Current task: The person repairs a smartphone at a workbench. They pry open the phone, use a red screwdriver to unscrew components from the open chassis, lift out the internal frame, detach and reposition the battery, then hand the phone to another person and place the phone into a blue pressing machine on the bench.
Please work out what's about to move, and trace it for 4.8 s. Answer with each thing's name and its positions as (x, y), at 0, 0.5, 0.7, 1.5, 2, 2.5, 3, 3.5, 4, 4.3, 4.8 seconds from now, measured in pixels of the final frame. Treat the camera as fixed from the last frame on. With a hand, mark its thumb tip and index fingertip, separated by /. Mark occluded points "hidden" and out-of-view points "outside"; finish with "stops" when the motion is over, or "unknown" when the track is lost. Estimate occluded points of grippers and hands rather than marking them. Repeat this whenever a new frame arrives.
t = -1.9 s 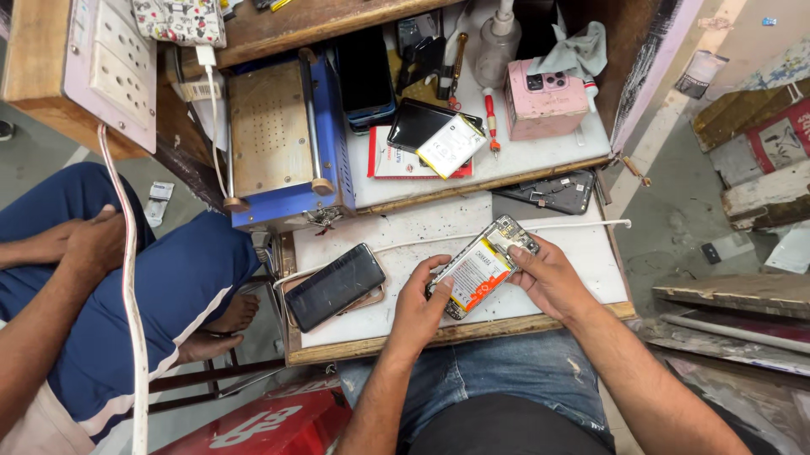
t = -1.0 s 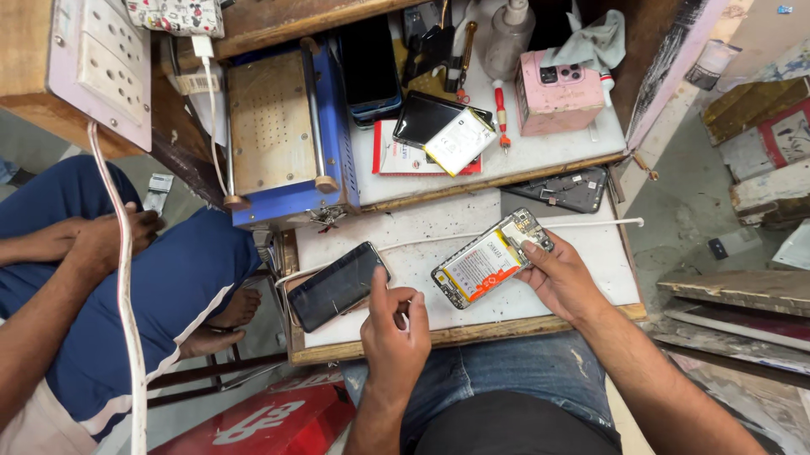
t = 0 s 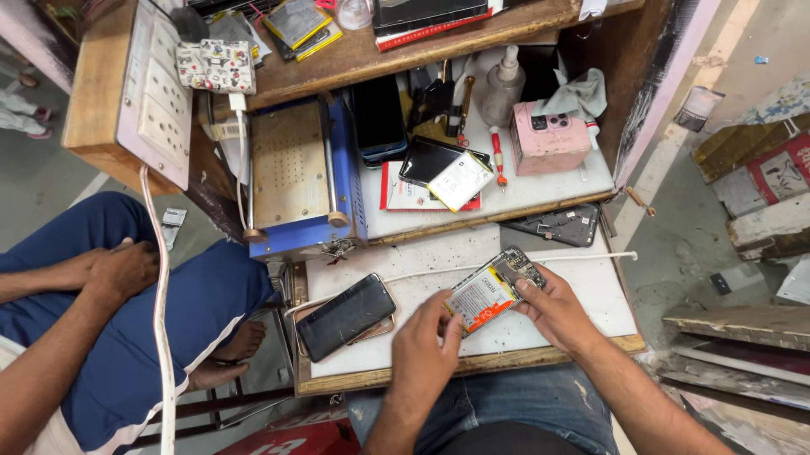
open phone chassis with orange-labelled battery: (491, 289) (486, 293) (486, 291) (494, 296) (489, 295) (497, 299) (480, 302) (482, 307) (486, 298) (489, 298) (495, 298)
left hand: (460, 319)/(448, 291) (388, 405)/(386, 386) (455, 302)/(444, 279) (488, 267)/(472, 281) (474, 275)/(462, 289) (480, 303)/(471, 299) (452, 305)/(453, 292) (456, 311)/(455, 295) (459, 319)/(456, 307) (460, 326)/(454, 316) (456, 310)/(462, 301)
right hand: (513, 272)/(498, 254) (513, 272)/(498, 254) (511, 269)/(495, 255) (509, 280)/(488, 270) (502, 288)/(499, 253) (508, 287)/(507, 258) (516, 275)/(500, 257) (515, 277)/(501, 262) (533, 266)/(520, 259) (539, 266)/(524, 256) (529, 285)/(522, 252)

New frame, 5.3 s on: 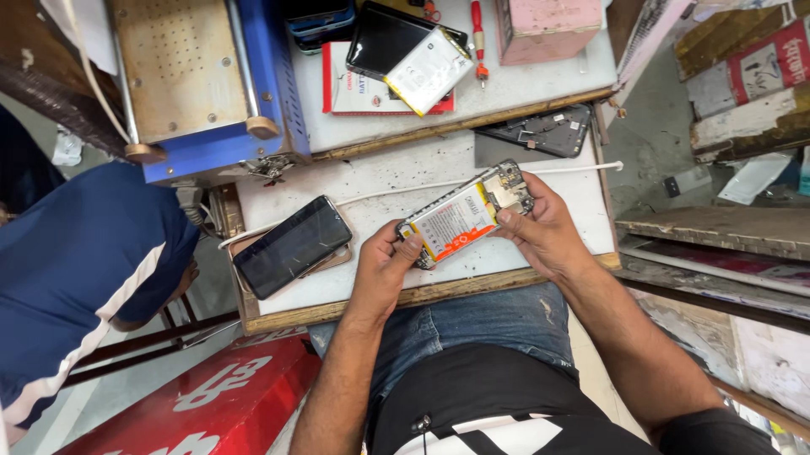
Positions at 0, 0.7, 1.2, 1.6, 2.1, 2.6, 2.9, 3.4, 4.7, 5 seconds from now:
open phone chassis with orange-labelled battery: (464, 215) (469, 204) (465, 205) (457, 213) (440, 200) (505, 173) (522, 157) (515, 154) stops
white battery with yellow edges: (428, 71) (428, 71) (428, 71) (428, 71) (428, 71) (428, 71) (428, 71) (433, 72) (512, 149) (512, 149)
black phone inner frame: (540, 131) (540, 131) (540, 131) (540, 131) (542, 138) (589, 172) stops
white charging cable: (415, 188) (415, 188) (415, 188) (415, 188) (518, 179) (546, 189) (528, 194) (461, 207) (452, 208) (433, 209)
left hand: (420, 233)/(433, 221) (451, 252)/(434, 202) (449, 254)/(429, 207) (439, 259)/(420, 217) (427, 247)/(402, 208) (480, 213)/(469, 164) (500, 196)/(495, 141) (452, 110)/(430, 67) (318, 249)/(305, 239) (332, 271)/(298, 226)
right hand: (495, 207)/(490, 165) (510, 186)/(489, 154) (511, 186)/(489, 152) (529, 186)/(505, 164) (555, 171)/(556, 163) (566, 182)/(566, 168) (575, 195)/(577, 178) (564, 195)/(570, 192) (545, 189)/(556, 177) (548, 175)/(561, 174)

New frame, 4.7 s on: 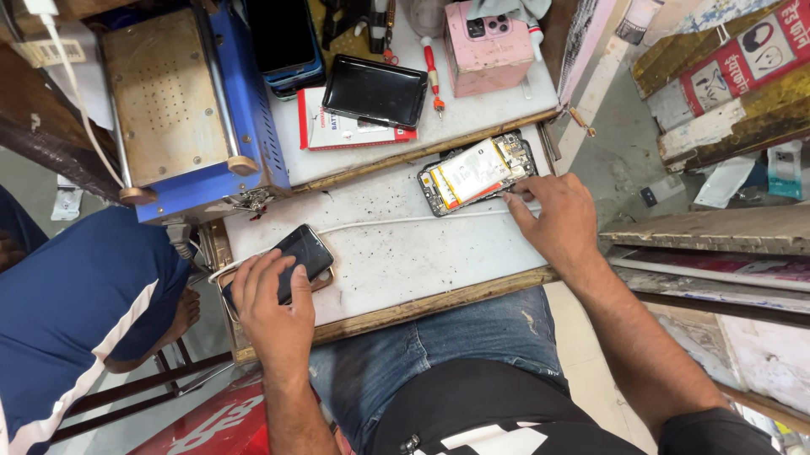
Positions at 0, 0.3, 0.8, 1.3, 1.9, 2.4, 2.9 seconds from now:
orange smartphone with black screen: (282, 268) (284, 268) (290, 273) (394, 266) (171, 86) (162, 90) (162, 90)
brown phone case: (319, 281) (319, 281) (319, 281) (319, 281) (319, 281) (319, 281) (255, 283)
white charging cable: (411, 219) (394, 221) (385, 221) stops
left hand: (301, 272)/(288, 263) (317, 294)/(282, 253) (315, 297)/(287, 265) (382, 258)/(388, 224) (214, 96)/(160, 56) (251, 232)/(236, 220) (306, 275)/(289, 269)
right hand: (509, 201)/(518, 189) (511, 189)/(522, 186) (471, 226)/(468, 208) (410, 274)/(402, 219) (407, 263)/(394, 242) (410, 266)/(399, 254) (412, 263)/(401, 254)

